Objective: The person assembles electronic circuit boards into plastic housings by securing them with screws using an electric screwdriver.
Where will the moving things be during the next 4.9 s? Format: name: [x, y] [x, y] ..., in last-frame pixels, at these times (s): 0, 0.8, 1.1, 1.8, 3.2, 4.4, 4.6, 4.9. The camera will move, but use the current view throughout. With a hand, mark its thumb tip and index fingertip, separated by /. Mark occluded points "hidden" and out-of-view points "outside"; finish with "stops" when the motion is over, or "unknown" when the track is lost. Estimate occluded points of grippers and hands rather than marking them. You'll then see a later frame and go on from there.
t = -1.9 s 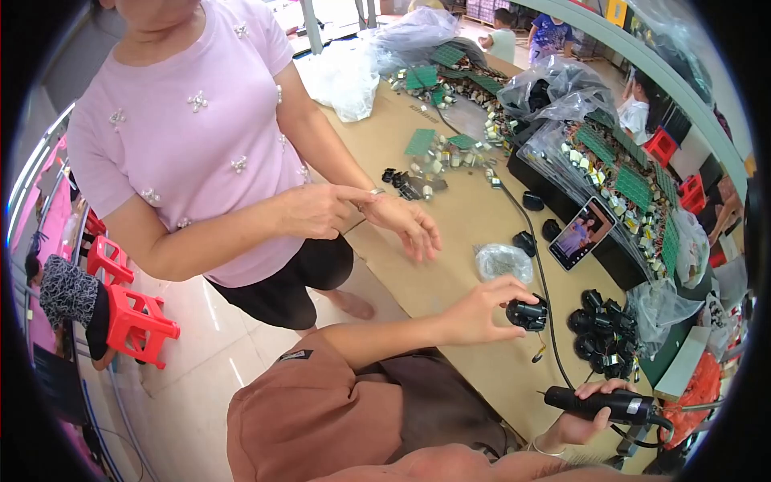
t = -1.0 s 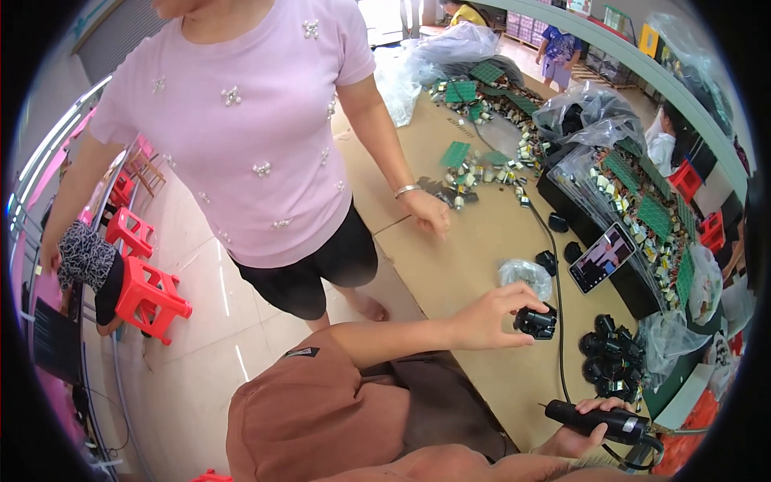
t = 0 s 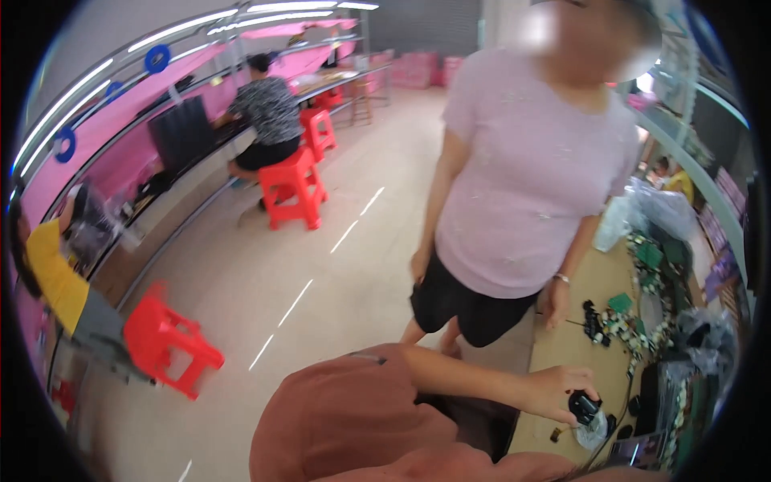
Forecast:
black housing assembly with dangling wires: [584, 406] [567, 440] [567, 442] hidden hidden hidden hidden hidden
small black plastic cover: hidden hidden hidden hidden hidden [600, 351] [585, 368] [586, 367]
left hand: [564, 424]/[590, 399] [548, 451]/[578, 436] [549, 452]/[578, 437] unknown

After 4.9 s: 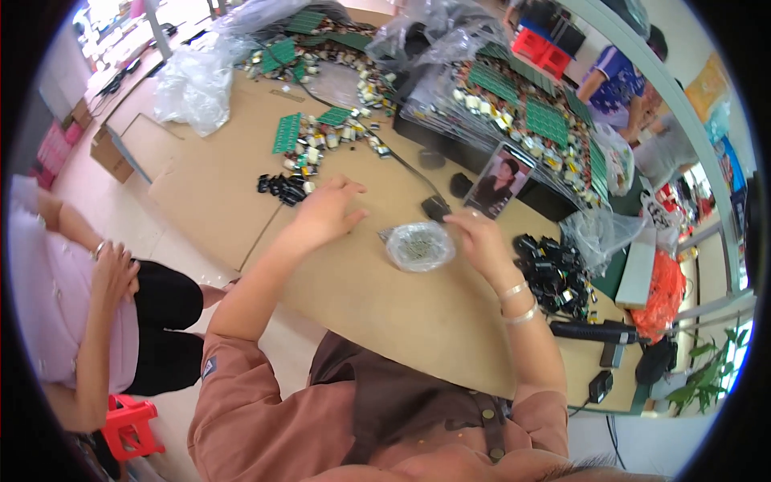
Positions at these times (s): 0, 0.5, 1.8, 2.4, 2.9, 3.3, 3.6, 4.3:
round black plastic housing: [436, 208] [454, 228] [426, 306] stops
small green circuit board with wired motor: hidden hidden [387, 201] [433, 211] [627, 133] hidden hidden outside
left hand: [362, 216]/[361, 192] [287, 149]/[281, 140] [376, 202]/[387, 178] [401, 216]/[419, 193] [402, 215]/[415, 200] [406, 229]/[413, 222] [411, 241]/[419, 233] [399, 231]/[403, 221]
right hand: [461, 231]/[452, 218] [458, 256]/[466, 231] [422, 211]/[389, 221] [483, 203]/[455, 200] [652, 142]/[626, 120] unknown

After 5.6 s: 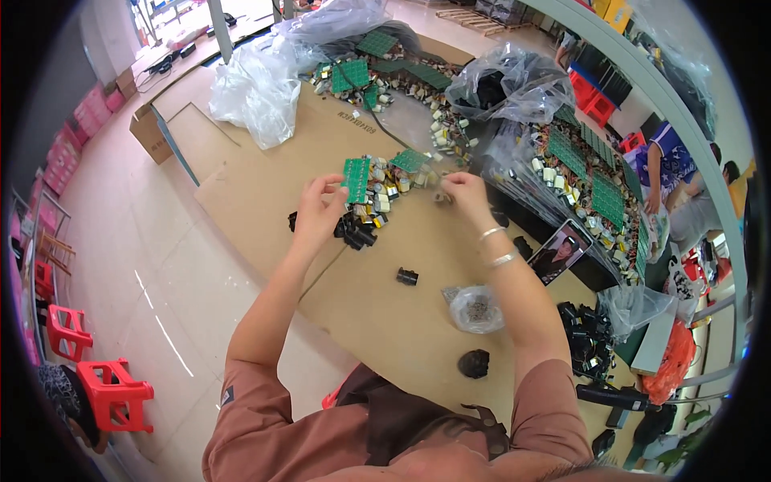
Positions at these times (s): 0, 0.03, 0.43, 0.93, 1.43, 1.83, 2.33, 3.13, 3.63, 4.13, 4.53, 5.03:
small green circuit board with motor and battery: [442, 193] [440, 192] [473, 257] [506, 360] [495, 372] [505, 365] [503, 369] [522, 366] [512, 370] [483, 376] stops
left hand: [345, 190]/[339, 177] [347, 191]/[344, 179] [449, 257]/[453, 236] [501, 373]/[508, 354] [488, 382]/[493, 365] [495, 362]/[497, 355] [491, 365]/[493, 358] [485, 351]/[486, 343] [460, 377]/[469, 345] [474, 392]/[486, 363] [475, 392]/[488, 363] [473, 392]/[482, 374]
right hand: [440, 183]/[444, 186] [445, 183]/[445, 184] [497, 228]/[492, 231] [529, 358]/[528, 345] [500, 382]/[499, 367] [507, 375]/[512, 360] [504, 380]/[514, 365] [521, 374]/[527, 363] [510, 379]/[516, 370] [484, 383]/[493, 372] [489, 383]/[493, 376] [490, 381]/[493, 379]

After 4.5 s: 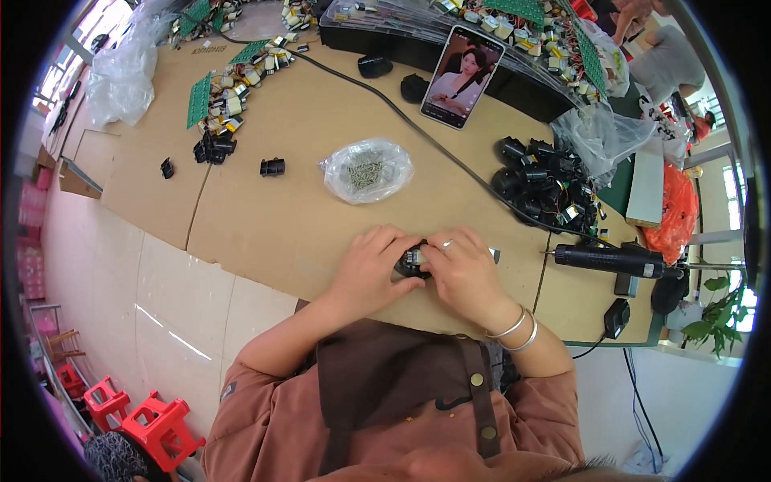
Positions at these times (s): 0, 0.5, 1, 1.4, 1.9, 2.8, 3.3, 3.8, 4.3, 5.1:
small black plastic cover: [272, 167] [272, 167] [272, 167] [272, 167] [272, 167] [398, 249] [435, 248] [414, 259] stops
small green circuit board with motor and battery: [416, 258] [419, 259] [421, 260] [489, 256] [428, 264] hidden hidden hidden hidden hidden
left hand: [417, 283]/[416, 241] [415, 284]/[415, 258] [413, 283]/[410, 259] [412, 282]/[410, 261] [345, 159]/[348, 142] [380, 244]/[380, 242] [411, 281]/[407, 230] [414, 280]/[406, 238] stops
right hand: [429, 268]/[429, 257] [430, 265]/[433, 261] [429, 267]/[431, 255] [421, 270]/[423, 257] [445, 264]/[447, 248] [417, 255]/[409, 231] [439, 260]/[437, 237] [426, 265]/[423, 249] stops

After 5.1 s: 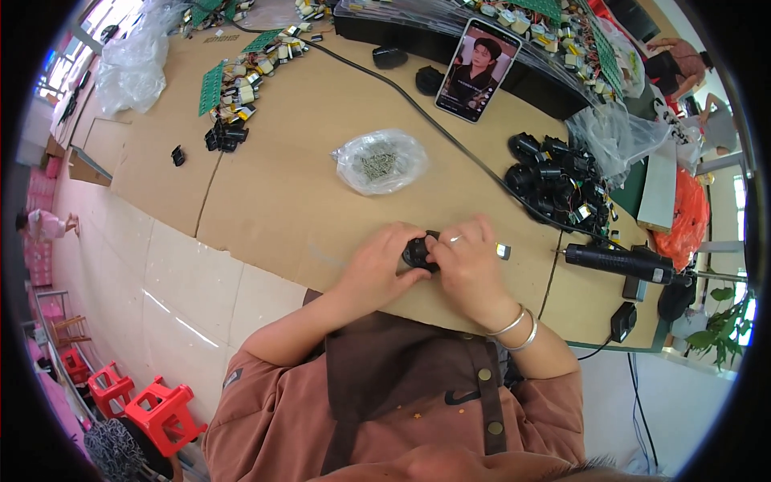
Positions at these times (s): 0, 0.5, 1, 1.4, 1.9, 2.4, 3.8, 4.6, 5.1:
black electric screwdriver: [618, 263] [618, 263] [619, 242] [640, 257] [616, 258] [596, 270] [533, 252] [524, 248] [521, 237]
left hand: [424, 275]/[421, 235] [381, 187]/[383, 173] [373, 160]/[374, 159] [375, 156]/[379, 152] [432, 216]/[437, 214] [449, 240]/[452, 238] [429, 282]/[440, 259] stops
right hand: [434, 260]/[432, 246] [485, 265]/[489, 253] [619, 255]/[631, 237] [661, 274]/[659, 221] [645, 295]/[653, 184] [644, 300]/[646, 204] [534, 273]/[548, 199] [519, 262]/[533, 204] [502, 237]/[525, 201]

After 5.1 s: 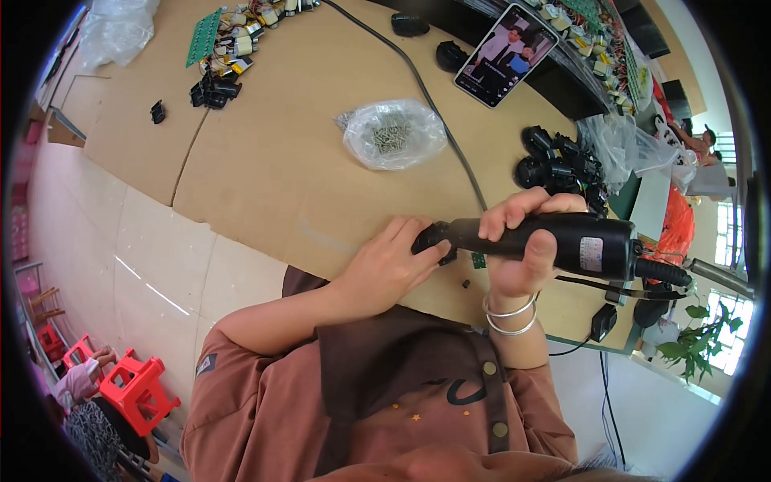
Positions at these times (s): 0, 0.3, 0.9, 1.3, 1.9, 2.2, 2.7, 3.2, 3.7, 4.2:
black electric screwdriver: [548, 241] [558, 258] [589, 267] [586, 263] [585, 267] [582, 289] [581, 284] [548, 296] [536, 285] [525, 291]
round black plastic housing: [432, 243] [436, 250] [445, 262] [445, 262] [445, 262] [445, 262] [445, 262] [434, 246] [430, 243] [428, 243]
small black plastic cover: [436, 237] [439, 244] [450, 263] [450, 263] [450, 263] [450, 263] [450, 263] hidden hidden hidden
left hand: [430, 268]/[442, 248] [432, 268]/[445, 245] [388, 141]/[389, 135] [387, 139]/[389, 132] [407, 151]/[407, 145] [447, 231]/[448, 228] [444, 231]/[446, 220] [428, 265]/[442, 236] stops
right hand: [539, 242]/[553, 203] [559, 266]/[581, 210] [622, 285]/[637, 216] [616, 271]/[621, 218] [624, 291]/[627, 232] [621, 324]/[629, 260] [621, 319]/[635, 250] [555, 325]/[575, 243] [541, 321]/[561, 242] [525, 319]/[537, 253]

